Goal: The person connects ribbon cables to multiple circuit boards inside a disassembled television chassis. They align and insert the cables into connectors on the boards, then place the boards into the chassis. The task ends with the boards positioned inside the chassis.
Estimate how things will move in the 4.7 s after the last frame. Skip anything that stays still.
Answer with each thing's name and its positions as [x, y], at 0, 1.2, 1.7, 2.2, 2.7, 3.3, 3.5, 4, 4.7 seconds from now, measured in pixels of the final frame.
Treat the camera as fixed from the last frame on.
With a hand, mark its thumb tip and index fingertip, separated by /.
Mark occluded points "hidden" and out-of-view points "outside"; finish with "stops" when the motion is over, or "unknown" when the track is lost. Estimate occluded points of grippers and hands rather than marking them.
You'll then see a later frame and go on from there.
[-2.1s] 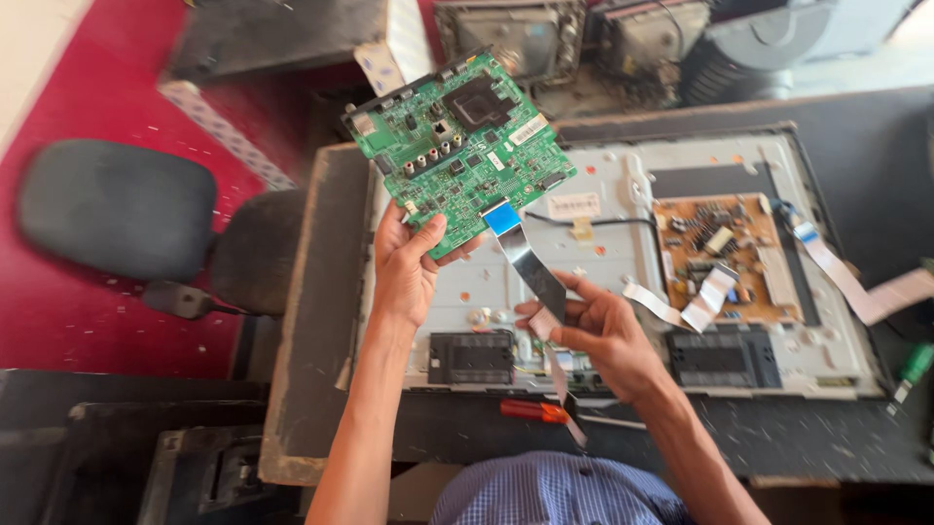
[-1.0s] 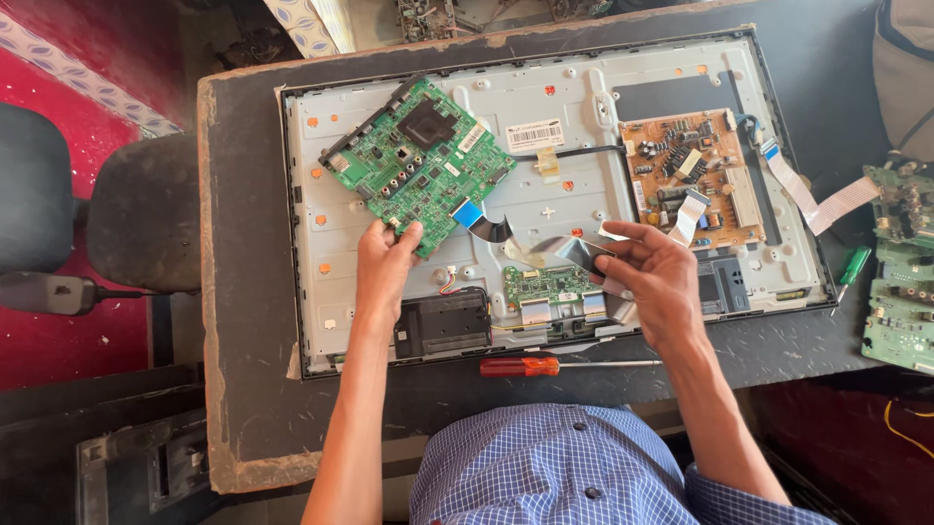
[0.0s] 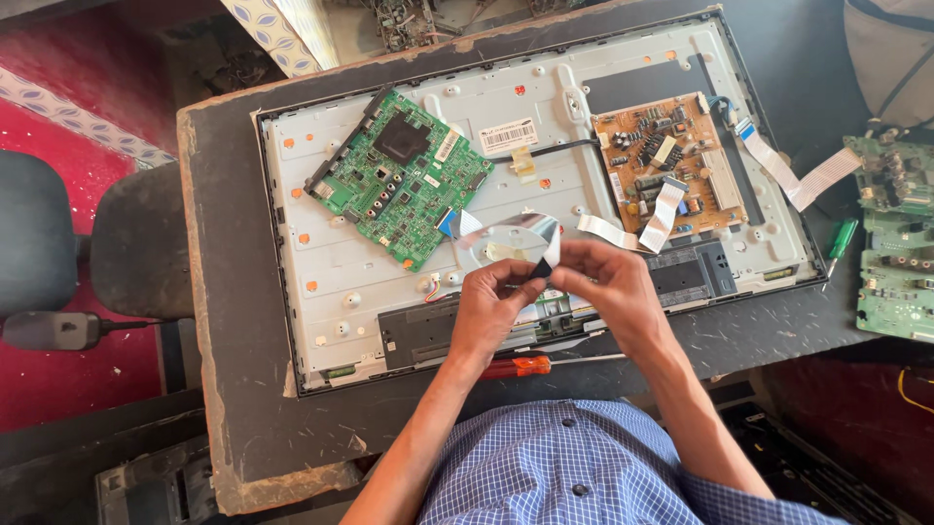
long black-and-white ribbon cable with blue tab: [537, 229] [498, 257] [486, 242] [477, 239] [462, 228] [463, 210] [460, 209] [472, 224] [474, 244]
left hand: [543, 285]/[545, 275] [558, 295]/[555, 262] [552, 312]/[593, 274] [539, 308]/[583, 284] [520, 285]/[556, 262] [511, 282]/[548, 264] [511, 283]/[546, 264] [521, 302]/[558, 284] [532, 301]/[558, 295]
right hand: [558, 277]/[553, 252] [587, 286]/[571, 275] [586, 284]/[558, 294] [578, 294]/[564, 307] [591, 292]/[554, 295] [598, 301]/[576, 300] [595, 312]/[581, 306] [606, 338]/[597, 328] [629, 376]/[623, 361]

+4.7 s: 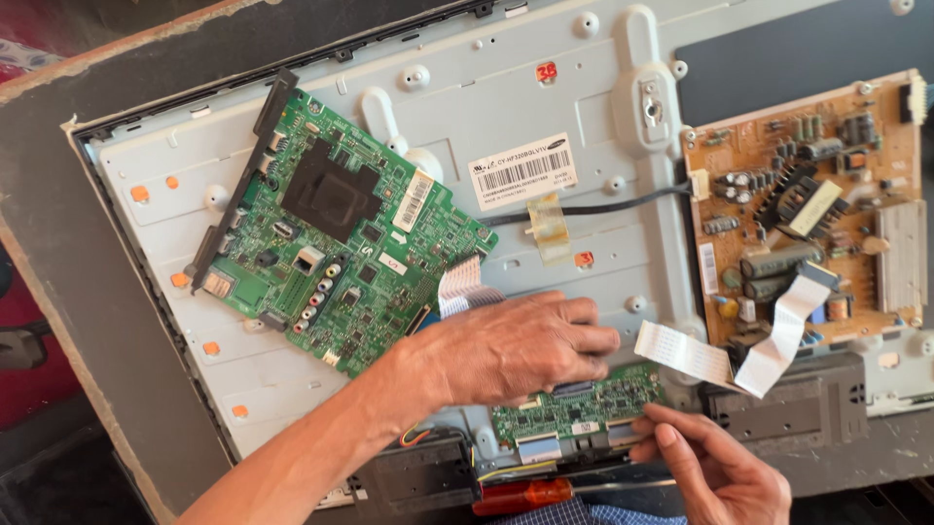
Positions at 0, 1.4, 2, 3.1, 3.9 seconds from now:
long black-and-white ribbon cable with blue tab: [470, 289] [468, 290] [470, 289] [477, 248] [485, 211]
left hand: [551, 385]/[587, 377] [562, 387]/[580, 385] [560, 386]/[578, 386] [542, 358]/[586, 351] [537, 316]/[589, 318]
right hand: [664, 432]/[657, 406] [669, 435]/[662, 412] [669, 434]/[662, 411] [664, 410]/[657, 381] [682, 411]/[681, 380]

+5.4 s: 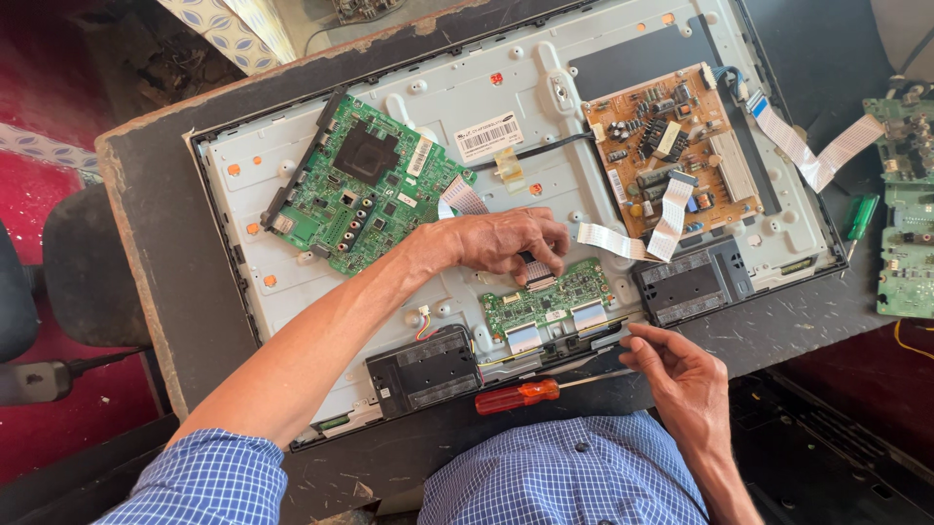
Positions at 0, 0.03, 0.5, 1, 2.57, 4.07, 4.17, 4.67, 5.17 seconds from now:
long black-and-white ribbon cable with blue tab: [467, 201] [467, 201] [467, 201] [466, 200] [526, 284] [567, 294] [567, 308] [554, 483] [554, 483]
right hand: [635, 343]/[632, 325] [634, 343]/[631, 324] [634, 345]/[631, 327] [634, 344]/[632, 328] [606, 310]/[610, 285] [689, 248]/[681, 220] [685, 252]/[681, 220] [639, 288]/[643, 263] [605, 320]/[625, 276]

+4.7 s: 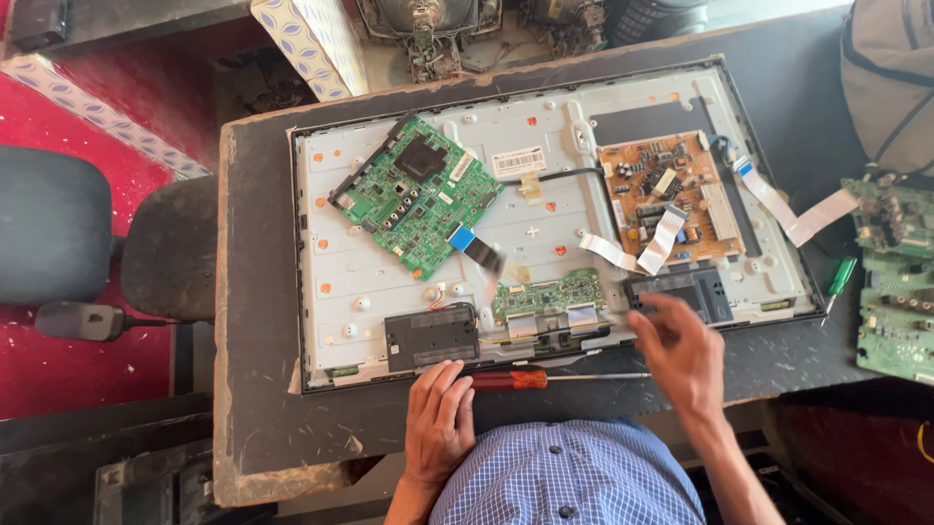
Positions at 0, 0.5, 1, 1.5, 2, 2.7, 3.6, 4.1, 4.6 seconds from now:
short L-shaped black-and-white ribbon cable with blue tab: [649, 264] [649, 264] [648, 258] [646, 256] [652, 254] [611, 269] [603, 252] [563, 274] [535, 324]
left hand: [469, 390]/[468, 376] [466, 393]/[462, 378] [463, 393]/[460, 379] [463, 392]/[461, 377] [460, 392]/[460, 377] [426, 294]/[394, 275] [483, 304]/[474, 281] [523, 256]/[535, 262] [487, 312]/[500, 314]
right hand: [636, 317]/[642, 297] [602, 343]/[624, 305] [643, 286]/[644, 249] [646, 294]/[635, 254] [660, 273]/[653, 254] [626, 275]/[625, 264] [595, 254]/[608, 235] [556, 297]/[575, 249] [522, 352]/[537, 298]

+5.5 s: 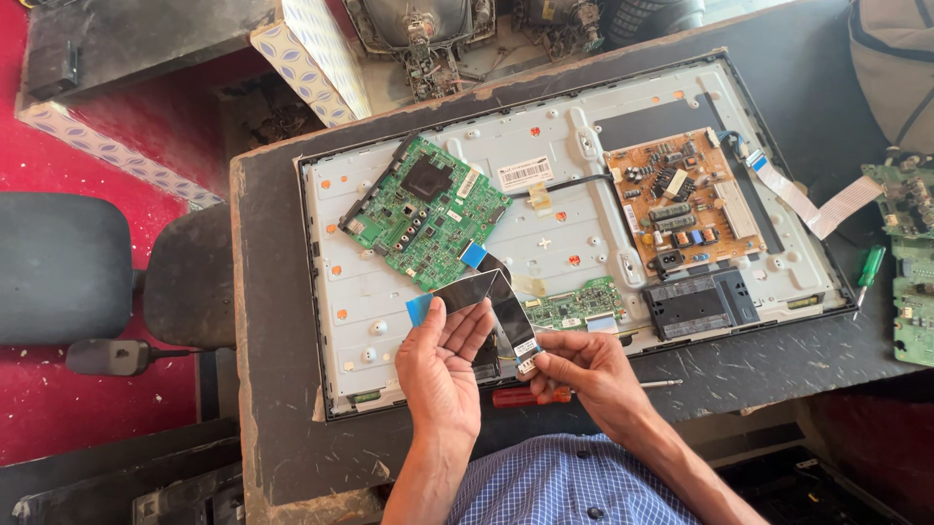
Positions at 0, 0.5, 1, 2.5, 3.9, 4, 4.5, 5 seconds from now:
long black-and-white ribbon cable with blue tab: [498, 268] [498, 268] [498, 268] [498, 268] [498, 268] [498, 268] [536, 301] [503, 274]
short L-shaped black-and-white ribbon cable with blue tab: [492, 284] [485, 306] [531, 334] [541, 303] [534, 301] [532, 302] [467, 303] [562, 328]
left hand: [432, 304]/[456, 298] [427, 316]/[441, 305] [491, 314]/[495, 317] [503, 277]/[480, 280] [494, 274]/[472, 279] [493, 275]/[472, 281] [420, 296]/[405, 301] [507, 322]/[488, 318]
right hand: [542, 360]/[528, 350] [541, 375]/[529, 355] [539, 333]/[548, 332] [546, 295]/[557, 308] [542, 297]/[553, 308] [539, 301]/[554, 301] [556, 290]/[565, 266] [527, 328]/[532, 316]

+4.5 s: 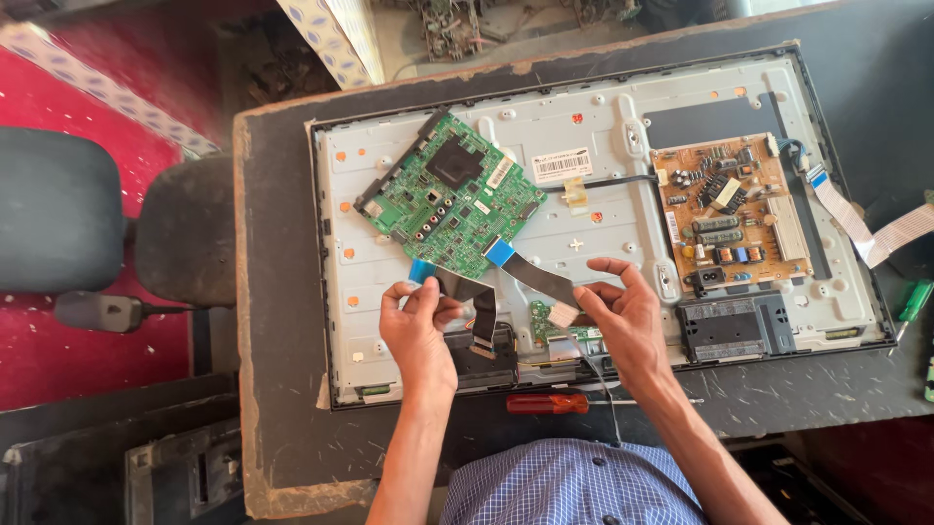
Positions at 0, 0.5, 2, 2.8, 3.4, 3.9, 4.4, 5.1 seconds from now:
green main circuit board with black heatsink: [450, 197] [450, 197] [445, 192] [512, 209] [541, 269] [535, 266] [565, 278] [397, 326]
long black-and-white ribbon cable with blue tab: [566, 311] [526, 271] [531, 268] [645, 393] [675, 414] [696, 424] [739, 428] [686, 364]
short L-shaped black-and-white ribbon cable with blue tab: [482, 295] [582, 333] [615, 242] [661, 264] [770, 290] [686, 319] [659, 381] [622, 404]
left hand: [433, 283]/[417, 287] [526, 322]/[505, 315] [431, 218]/[427, 201] [516, 314]/[490, 264] [540, 370]/[494, 316] [521, 396]/[462, 334] [540, 413]/[466, 343] [425, 402]/[349, 371]
right hand: [578, 291]/[588, 265] [545, 329]/[549, 315] [581, 233]/[576, 219] [671, 242]/[687, 225] [805, 276]/[799, 276] [710, 297]/[689, 283] [661, 334]/[625, 311] [653, 375]/[636, 406]

